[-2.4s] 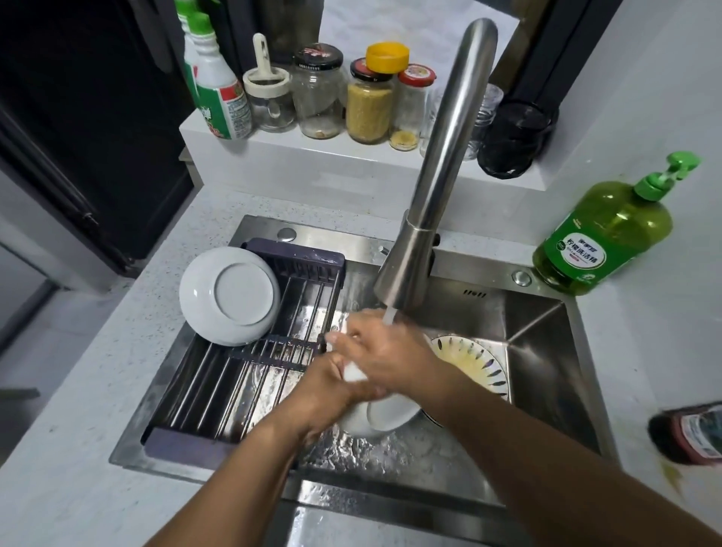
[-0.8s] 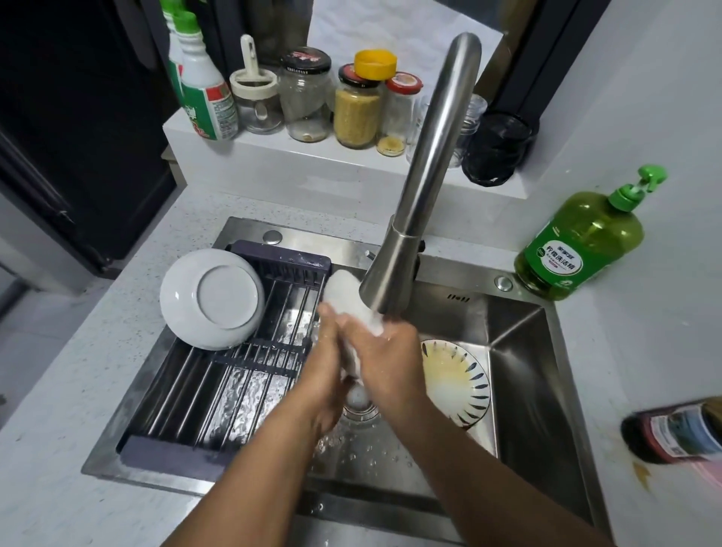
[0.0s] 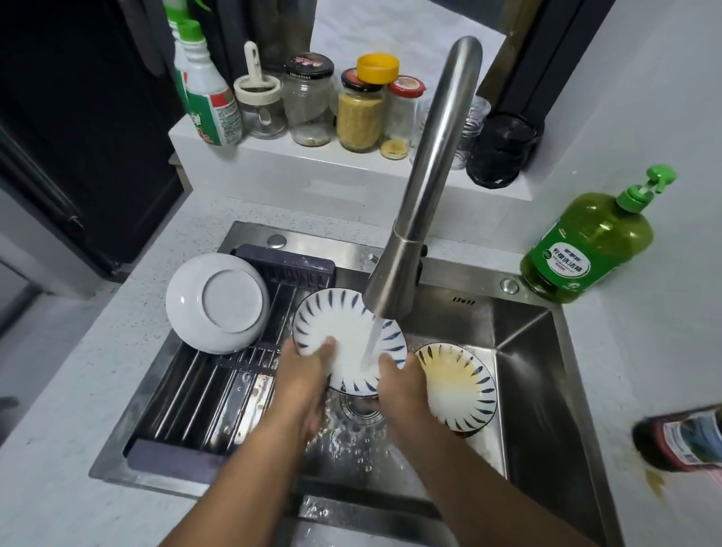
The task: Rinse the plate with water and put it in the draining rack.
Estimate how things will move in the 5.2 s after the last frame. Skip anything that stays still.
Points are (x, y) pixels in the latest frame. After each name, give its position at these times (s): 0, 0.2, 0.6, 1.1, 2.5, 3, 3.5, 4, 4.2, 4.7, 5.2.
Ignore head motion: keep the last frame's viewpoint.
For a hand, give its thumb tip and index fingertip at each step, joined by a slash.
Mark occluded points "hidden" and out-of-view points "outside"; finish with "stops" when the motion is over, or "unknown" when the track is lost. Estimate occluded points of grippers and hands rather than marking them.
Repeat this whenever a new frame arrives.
white plate with blue striped rim: (349, 342) (351, 346) (342, 356) (325, 345) (226, 304) stops
left hand: (335, 348)/(316, 332) (341, 389)/(320, 334) (317, 339)/(302, 328) (309, 365)/(315, 336) (216, 296)/(191, 258) (212, 301)/(185, 274) (295, 317)/(299, 299) (383, 373)/(390, 375) (403, 398)/(414, 397) (418, 387)/(406, 377) (418, 391)/(415, 377)
right hand: (382, 356)/(385, 350) (375, 368)/(368, 376) (381, 349)/(370, 348) (375, 322)/(348, 367) (213, 273)/(256, 298) (208, 281)/(264, 297) (312, 336)/(295, 340) (401, 378)/(394, 376) (428, 401)/(420, 402) (441, 414)/(434, 408) (463, 376)/(458, 364)

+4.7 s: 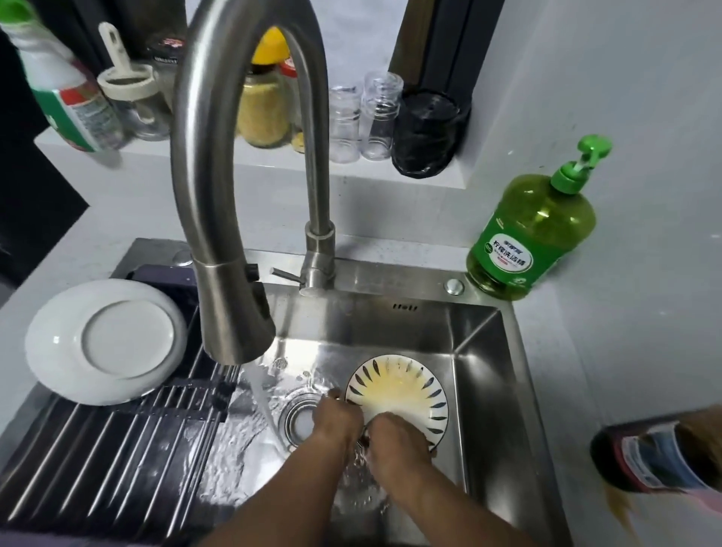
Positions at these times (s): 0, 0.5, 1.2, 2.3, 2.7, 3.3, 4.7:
white plate with blue striped rim: (397, 401) (393, 404) (324, 416) (266, 440) (250, 437) (236, 397) (232, 424)
left hand: (356, 412)/(348, 399) (356, 416)/(353, 399) (260, 432)/(272, 398) (231, 383)/(253, 404) (242, 444)/(253, 403) (226, 390)/(232, 370) (198, 444)/(225, 404)
right hand: (381, 442)/(376, 434) (408, 393)/(405, 378) (370, 381)/(377, 348) (250, 417)/(262, 411) (217, 362)/(248, 369) (233, 337)/(275, 334) (289, 334)/(281, 377)

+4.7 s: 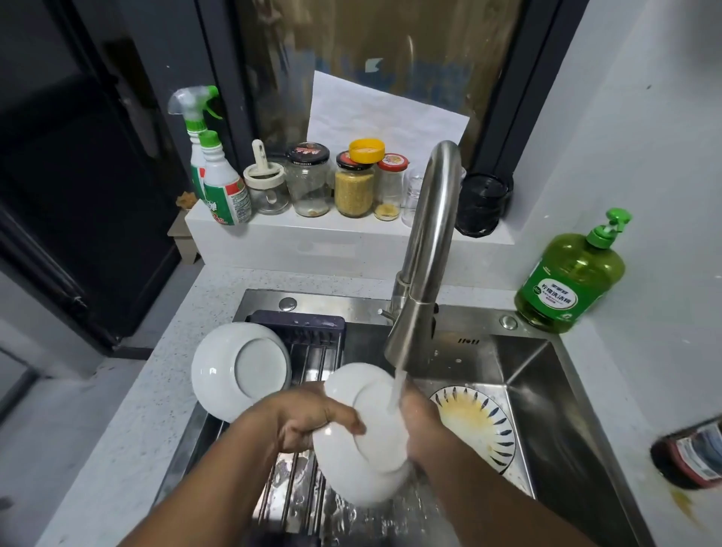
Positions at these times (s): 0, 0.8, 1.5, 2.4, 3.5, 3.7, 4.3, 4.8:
white plate with blue striped rim: (363, 433) (372, 441) (407, 408) (380, 408) (356, 402) (327, 386) (261, 370) (260, 369)
left hand: (366, 438)/(359, 416) (380, 471)/(377, 431) (373, 367)/(400, 391) (359, 409)/(359, 424) (347, 435)/(353, 415) (318, 417)/(320, 397) (255, 363)/(234, 329) (248, 359)/(238, 343)
right hand: (394, 361)/(383, 399) (373, 368)/(381, 389) (436, 357)/(420, 384) (427, 400)/(423, 394) (383, 361)/(377, 400) (340, 364)/(339, 386) (255, 352)/(262, 377) (244, 347)/(272, 363)

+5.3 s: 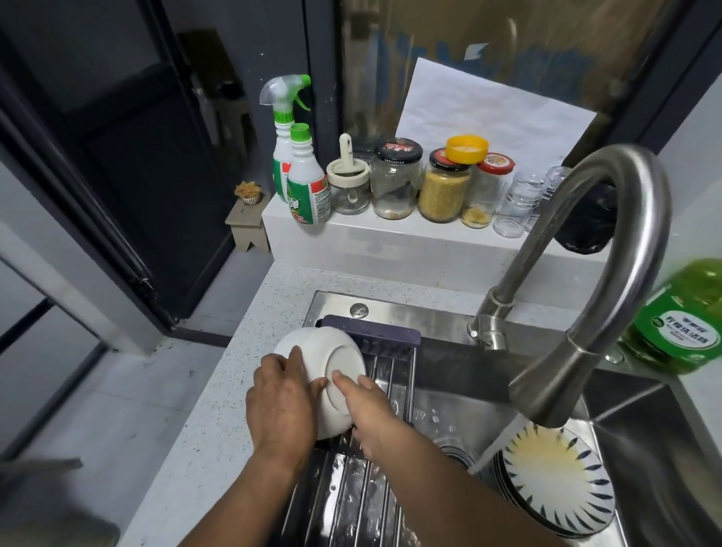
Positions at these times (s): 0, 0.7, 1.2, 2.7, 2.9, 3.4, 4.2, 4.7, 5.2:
white plate with blue striped rim: (557, 475) (557, 475) (550, 474) (493, 480) (471, 484) (494, 450) (467, 465) (459, 458) (470, 460)
left hand: (322, 382)/(297, 358) (473, 442)/(485, 438) (504, 458)/(519, 458) (453, 493)/(450, 466) (434, 497)/(435, 477) (494, 438)/(478, 454) (478, 446)/(475, 433) (439, 441)/(445, 439) (458, 408)/(426, 429)
right hand: (332, 367)/(353, 374) (518, 456)/(519, 457) (557, 471)/(550, 476) (556, 477)/(537, 468) (537, 490)/(529, 500) (543, 459)/(548, 492) (473, 403)/(464, 386) (523, 409)/(507, 433) (535, 402)/(522, 451)

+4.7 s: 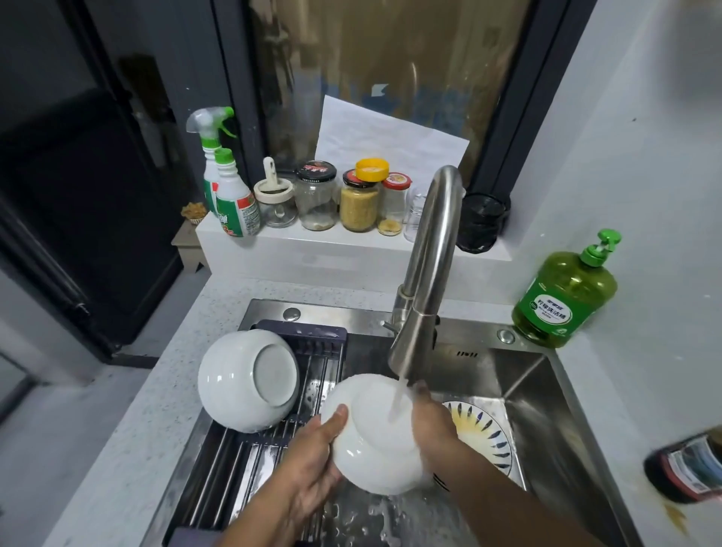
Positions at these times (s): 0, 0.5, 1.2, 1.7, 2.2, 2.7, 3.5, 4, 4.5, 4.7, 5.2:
white plate with blue striped rim: (378, 434) (385, 432) (399, 452) (399, 428) (392, 432) (398, 426) (385, 410) (372, 409) (364, 405) (365, 421) (382, 419)
left hand: (349, 414)/(357, 414) (361, 382)/(343, 409) (355, 381)/(374, 412) (346, 390)/(393, 406) (349, 407)/(367, 415) (344, 394)/(369, 414) (403, 458)/(385, 433) (349, 436)/(348, 419) (342, 414)/(337, 405) (341, 418)/(335, 408) (387, 454)/(403, 429)
right hand: (424, 383)/(417, 407) (427, 373)/(418, 416) (384, 375)/(399, 399) (400, 414)/(403, 414) (408, 467)/(398, 436) (370, 460)/(349, 448) (409, 434)/(395, 448) (406, 406)/(401, 409) (398, 413)/(396, 414) (400, 406)/(393, 404) (423, 405)/(423, 421)

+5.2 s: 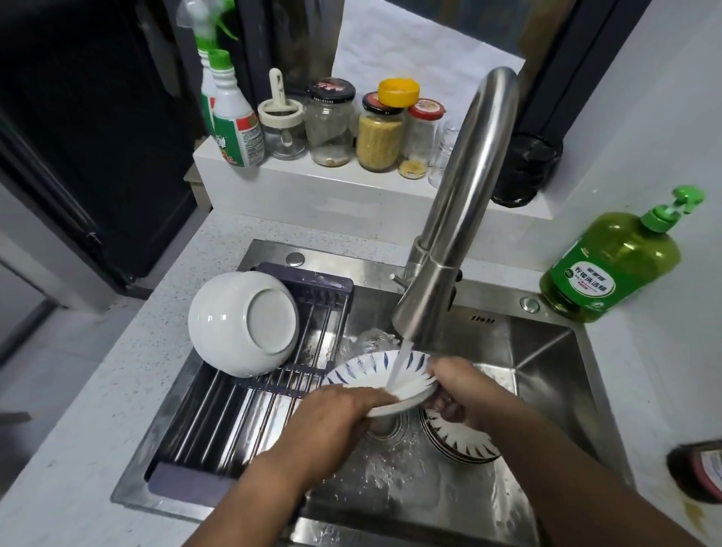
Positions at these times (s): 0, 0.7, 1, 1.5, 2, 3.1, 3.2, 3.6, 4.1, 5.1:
white plate with blue striped rim: (380, 382) (376, 393) (365, 375) (357, 384) (384, 354) (267, 316) (261, 319) (254, 323) (252, 322) (259, 324)
left hand: (383, 418)/(402, 394) (371, 405)/(365, 379) (352, 384)/(349, 364) (361, 378)/(357, 346) (382, 368)/(381, 311) (267, 305)/(244, 259) (268, 307)/(240, 264) (268, 308)/(234, 274) (267, 319)/(232, 284) (401, 401)/(408, 408)
right hand: (428, 369)/(426, 386) (385, 340)/(396, 348) (401, 348)/(388, 360) (412, 378)/(383, 391) (426, 349)/(396, 349) (295, 322)/(297, 333) (294, 325)/(290, 334) (284, 326)/(277, 342) (296, 334)/(285, 339) (467, 439)/(463, 442)

